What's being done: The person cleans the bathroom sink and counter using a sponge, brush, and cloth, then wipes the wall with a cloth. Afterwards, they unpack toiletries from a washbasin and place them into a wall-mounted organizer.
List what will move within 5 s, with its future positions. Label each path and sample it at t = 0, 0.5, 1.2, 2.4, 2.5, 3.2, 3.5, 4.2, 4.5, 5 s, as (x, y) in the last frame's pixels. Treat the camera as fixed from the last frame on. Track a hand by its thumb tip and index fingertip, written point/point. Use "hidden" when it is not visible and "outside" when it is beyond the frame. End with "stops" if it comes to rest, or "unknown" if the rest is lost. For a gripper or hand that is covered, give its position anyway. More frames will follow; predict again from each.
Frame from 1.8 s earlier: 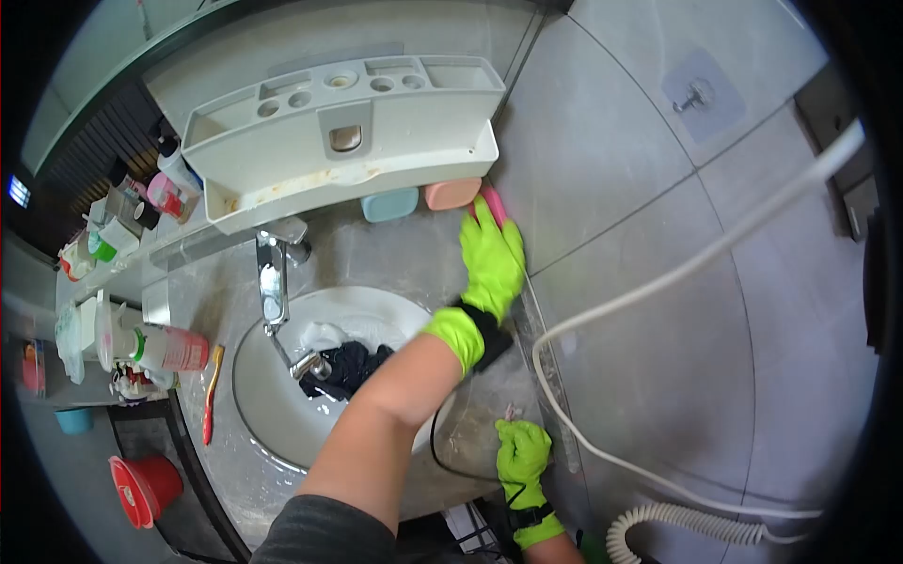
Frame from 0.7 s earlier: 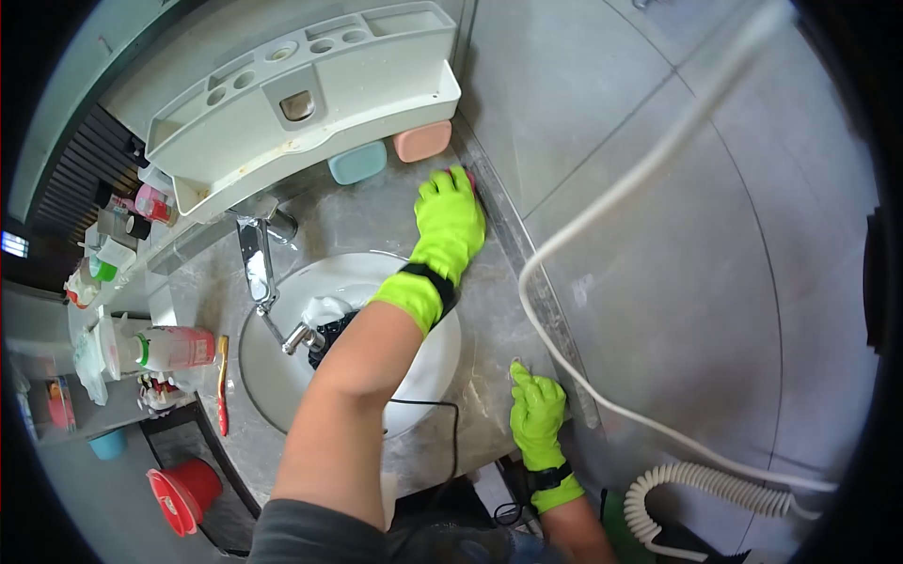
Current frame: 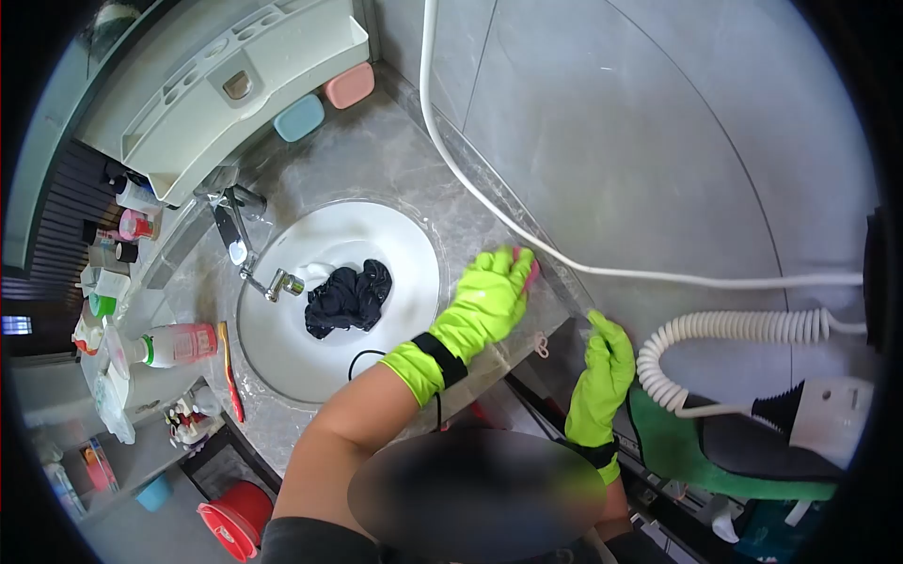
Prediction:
pink scrub brush: (526, 268) (557, 316) (493, 358) (327, 452) (322, 451) (291, 442) (276, 437) (310, 454) (303, 456) (268, 471)
small pink hair tie: (540, 344) hidden hidden hidden hidden hidden (500, 426) (398, 492) (327, 501) (260, 463)
left hand: (518, 290)/(526, 252) (537, 337)/(558, 301) (485, 377)/(500, 348) (339, 452)/(334, 435) (338, 438)/(328, 417) (322, 424)/(306, 401) (291, 447)/(266, 423) (326, 464)/(300, 444) (321, 467)/(293, 445) (300, 485)/(242, 440)
right hand: (591, 341)/(593, 320) (587, 342)/(589, 329) (553, 385)/(556, 372) (469, 399)/(472, 383) (467, 386)/(470, 372) (470, 380)/(474, 368) (509, 436)/(507, 422) (403, 497)/(395, 498) (325, 507)/(321, 490) (261, 463)/(246, 447)

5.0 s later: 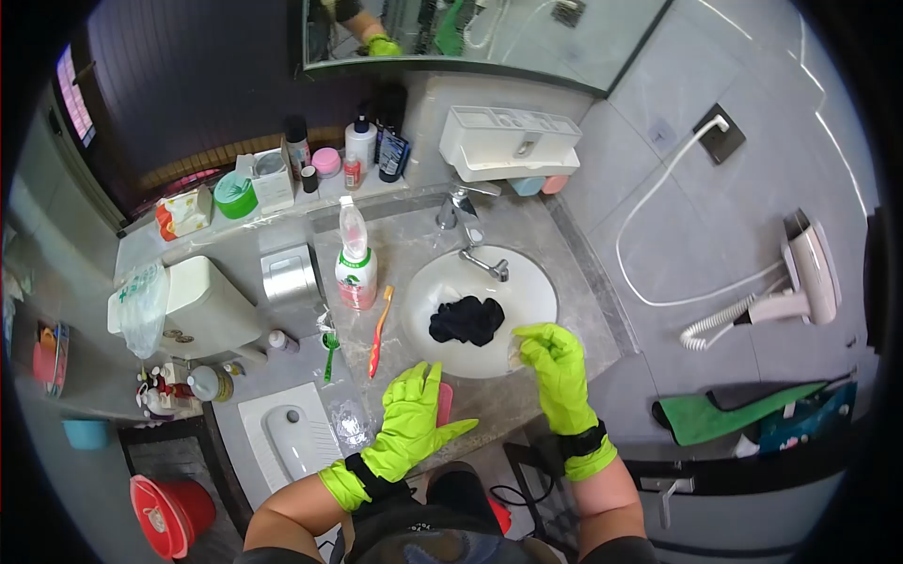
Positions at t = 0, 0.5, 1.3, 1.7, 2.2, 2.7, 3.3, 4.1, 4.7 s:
pink scrub brush: (443, 403) (446, 395) (451, 383) stops
small pink hair tie: (516, 352) (505, 284) (490, 208) (493, 255) (496, 304) (497, 305) (498, 307) (497, 303) (502, 296)
left hand: (467, 422)/(435, 365) (480, 315)/(489, 318) (488, 306)/(479, 304) (467, 300)/(481, 298) (499, 309)/(500, 309) (477, 305)/(482, 306) (487, 311)/(491, 309) (484, 308)/(485, 314) (504, 298)/(506, 299)
right hand: (523, 349)/(518, 334) (511, 221)/(502, 207) (495, 199)/(489, 200) (506, 264)/(500, 259) (500, 314)/(495, 306) (505, 292)/(501, 288) (506, 300)/(502, 301) (512, 286)/(507, 289) (528, 279)/(521, 274)

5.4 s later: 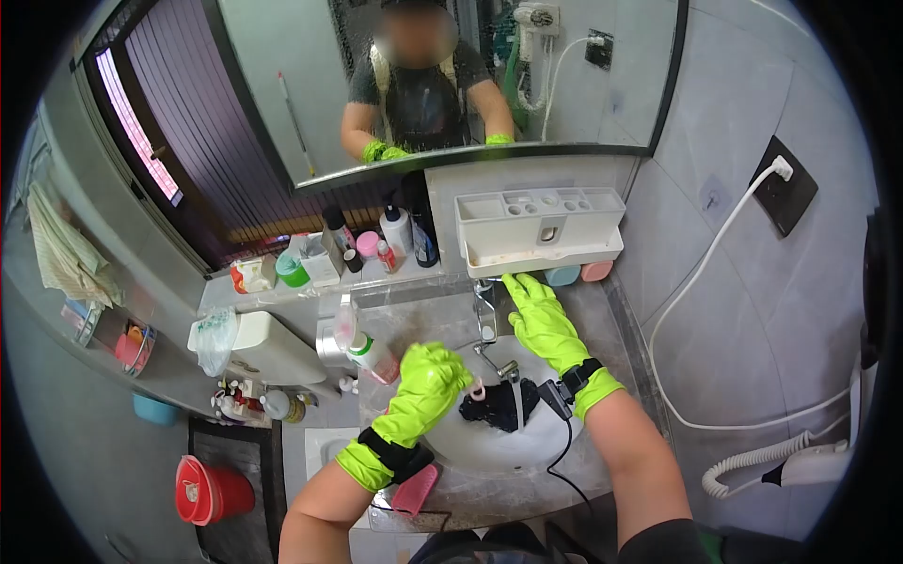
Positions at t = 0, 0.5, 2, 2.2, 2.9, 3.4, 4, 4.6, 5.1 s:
pink scrub brush: (415, 488) (415, 488) (499, 442) (526, 447) (504, 326) (492, 308) (501, 317) (499, 315) (547, 322)
red and orange toothbrush: hidden hidden (403, 411) (419, 414) (502, 407) (523, 397) (511, 411) (507, 428) (466, 424)
left hand: (464, 384)/(464, 380) (496, 251)/(494, 246) (394, 418)/(385, 411) (411, 424)/(405, 420) (503, 400)/(514, 409) (518, 375)/(523, 373) (510, 420)/(514, 420) (502, 435)/(506, 433) (464, 430)/(464, 421)
right hand: (519, 316)/(510, 276) (532, 312)/(518, 290) (521, 446)/(511, 431) (534, 455)/(527, 441) (519, 347)/(512, 303) (505, 322)/(503, 298) (528, 318)/(503, 286) (527, 317)/(504, 288) (536, 343)/(543, 316)

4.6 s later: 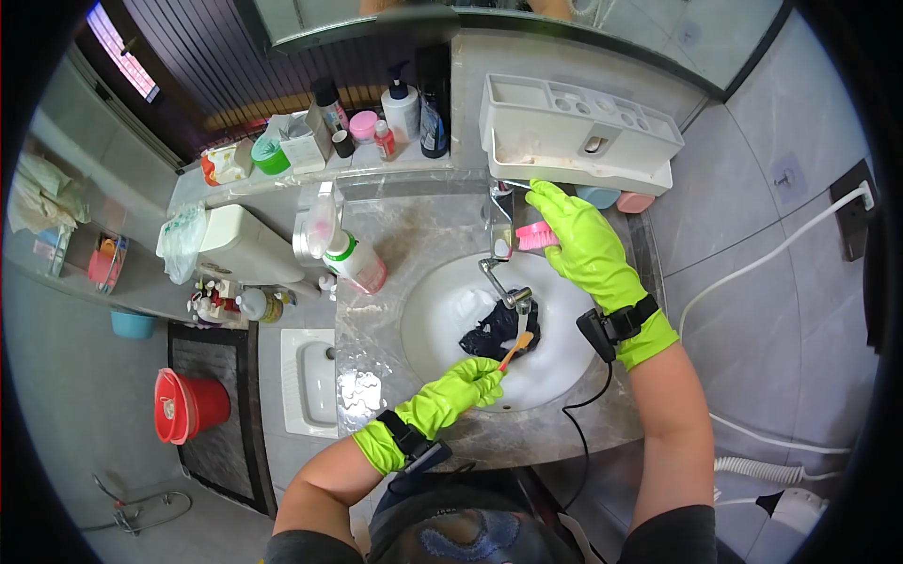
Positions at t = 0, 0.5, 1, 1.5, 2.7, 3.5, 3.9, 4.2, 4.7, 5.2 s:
pink scrub brush: (536, 235) (576, 255) (576, 364) (579, 351) (527, 214) (545, 222) (597, 265) stops
red and orange toothbrush: (504, 364) (459, 356) (591, 179) (552, 162) stops
dark cloth: (498, 330) (498, 330) (498, 330) (498, 330) (498, 330) (498, 330) (498, 330) (479, 343) (512, 256) (503, 233)
chrome swivel faucet: (501, 241) (500, 239) (500, 239) (500, 239) (500, 239) (500, 239) (500, 239) (500, 239) (496, 224) (490, 275)
left hand: (500, 376)/(503, 372) (458, 366)/(458, 354) (570, 192)/(584, 179) (588, 355)/(577, 279) (446, 353)/(436, 325) (398, 336)/(360, 309) (413, 334)/(385, 307) (461, 360)/(438, 329) (457, 299)/(469, 286) (477, 264)/(503, 288)
right hand: (554, 240)/(535, 198) (559, 273)/(572, 243) (582, 354)/(576, 344) (610, 341)/(580, 322) (518, 245)/(520, 211) (540, 249)/(544, 220) (554, 319)/(555, 281) (486, 372)/(475, 351) (508, 292)/(509, 240) (506, 233)/(506, 213)

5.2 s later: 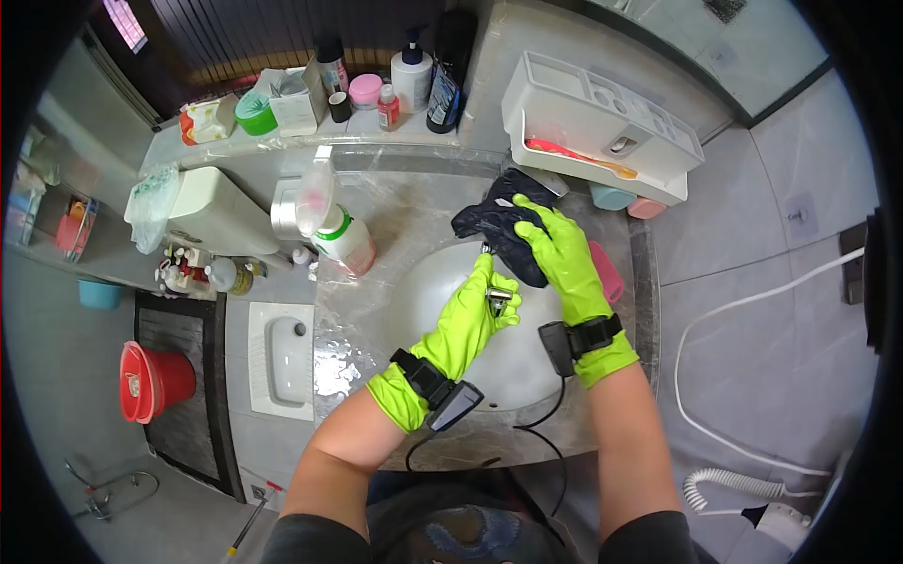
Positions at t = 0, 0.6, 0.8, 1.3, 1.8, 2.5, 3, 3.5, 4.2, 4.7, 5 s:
pink scrub brush: (605, 272) (605, 272) (605, 272) (562, 274) (451, 281) (313, 190) (359, 213) (356, 230) (369, 233) (367, 233) (356, 221)
dark cloth: (508, 223) (550, 272) (480, 338) stops
spray cleaner bottle: (337, 233) (337, 233) (337, 233) (316, 243) (190, 309) (147, 186) (158, 183) (168, 180) stops
chrome swivel faucet: (494, 268) (509, 218) stops
white tissue scrap: hidden hidden hidden hidden hidden hidden hidden hidden hidden (310, 249) (292, 287)
left hand: (482, 255)/(507, 283) (447, 332)/(425, 294) (404, 337)/(352, 292) (317, 204)/(294, 170) (178, 294)/(180, 281) (120, 158)/(122, 153) (130, 149)/(117, 138) (214, 262)/(207, 254) (328, 245)/(316, 229) (317, 246)/(319, 246) (297, 294)/(297, 300)
right hand: (519, 225)/(520, 203) (561, 260)/(561, 242) (507, 337)/(509, 300) (555, 294)/(570, 255) (440, 288)/(453, 273) (306, 214)/(318, 177) (347, 231)/(362, 195) (342, 250)/(351, 208) (350, 249)/(367, 211) (346, 247)/(364, 211) (340, 236)/(351, 198)

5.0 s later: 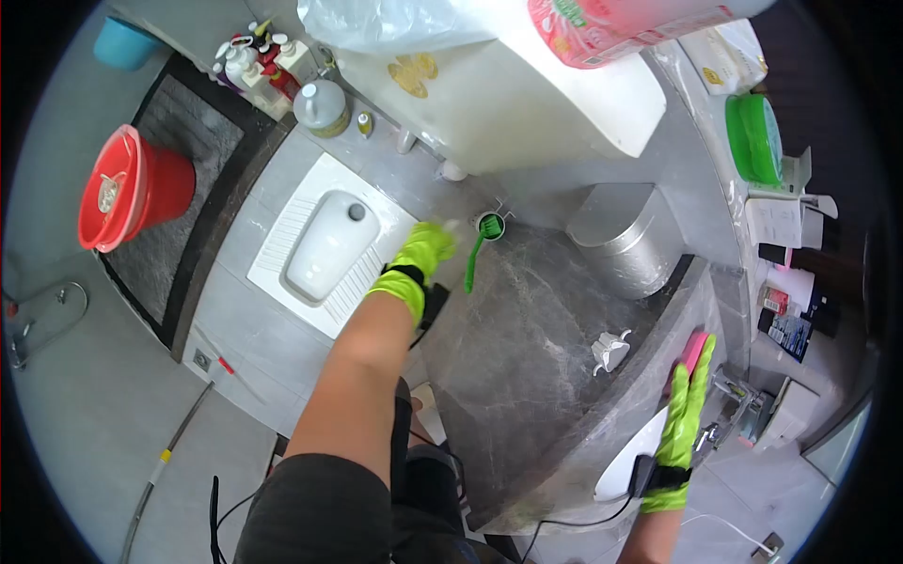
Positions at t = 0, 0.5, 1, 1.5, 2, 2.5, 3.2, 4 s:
pink scrub brush: (691, 355) (655, 399) (656, 374) (560, 513) (577, 532) (615, 527) (652, 499) (603, 481)
left hand: (455, 243)/(445, 246) (299, 283)/(298, 283) (329, 272)/(315, 282) (391, 351)/(368, 330) (548, 518)/(585, 507) (606, 455)/(652, 430) (602, 456)/(649, 436) (612, 464)/(656, 433)
right hand: (681, 367)/(710, 338) (632, 419)/(660, 390) (629, 403)/(656, 366) (533, 523)/(566, 509) (552, 537)/(581, 527) (605, 530)/(614, 521) (642, 500)/(656, 491) (605, 486)/(600, 462)

